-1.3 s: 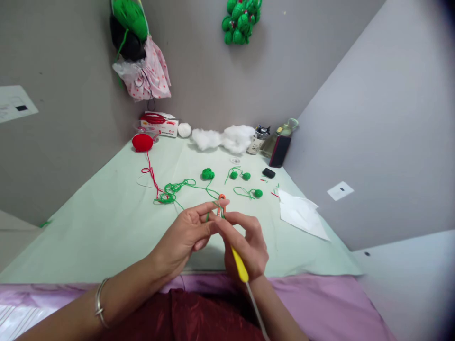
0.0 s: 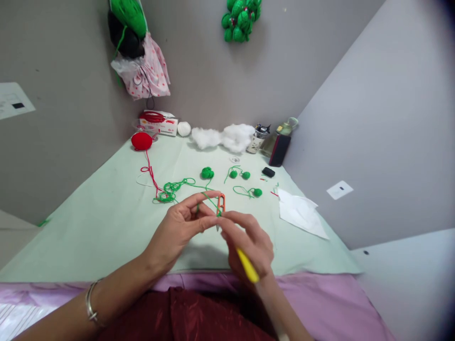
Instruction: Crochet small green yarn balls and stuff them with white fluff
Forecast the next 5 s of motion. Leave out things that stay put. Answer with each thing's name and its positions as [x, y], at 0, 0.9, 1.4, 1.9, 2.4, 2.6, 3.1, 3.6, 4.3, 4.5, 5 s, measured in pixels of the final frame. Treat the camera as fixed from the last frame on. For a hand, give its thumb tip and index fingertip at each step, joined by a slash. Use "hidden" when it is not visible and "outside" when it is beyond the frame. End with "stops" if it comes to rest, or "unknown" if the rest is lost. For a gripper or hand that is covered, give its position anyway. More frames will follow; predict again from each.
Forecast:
yellow-handled crochet hook: [247, 264] [239, 261] [263, 227] [240, 269] [269, 228] [243, 254] [260, 221] [258, 222] [252, 223] [254, 217] [260, 214]
small green crochet piece: [219, 216] [220, 215] [225, 220] [220, 217] [226, 220] [220, 213] [225, 217] [222, 216] [222, 218] [227, 221] [234, 212]
left hand: [222, 215]/[220, 195] [226, 214]/[228, 202] [226, 218]/[227, 200] [223, 216]/[223, 197] [229, 223]/[231, 205] [226, 216]/[227, 200] [228, 221]/[228, 200] [222, 213]/[226, 199] [226, 220]/[231, 201] [225, 221]/[230, 202] [222, 218]/[226, 201]
right hand: [229, 228]/[215, 221] [226, 228]/[219, 219] [237, 216]/[229, 217] [225, 234]/[215, 223] [242, 217]/[230, 217] [229, 226]/[220, 218] [237, 214]/[229, 212] [227, 215]/[230, 214] [223, 216]/[230, 217] [229, 214]/[236, 215] [237, 209]/[244, 211]

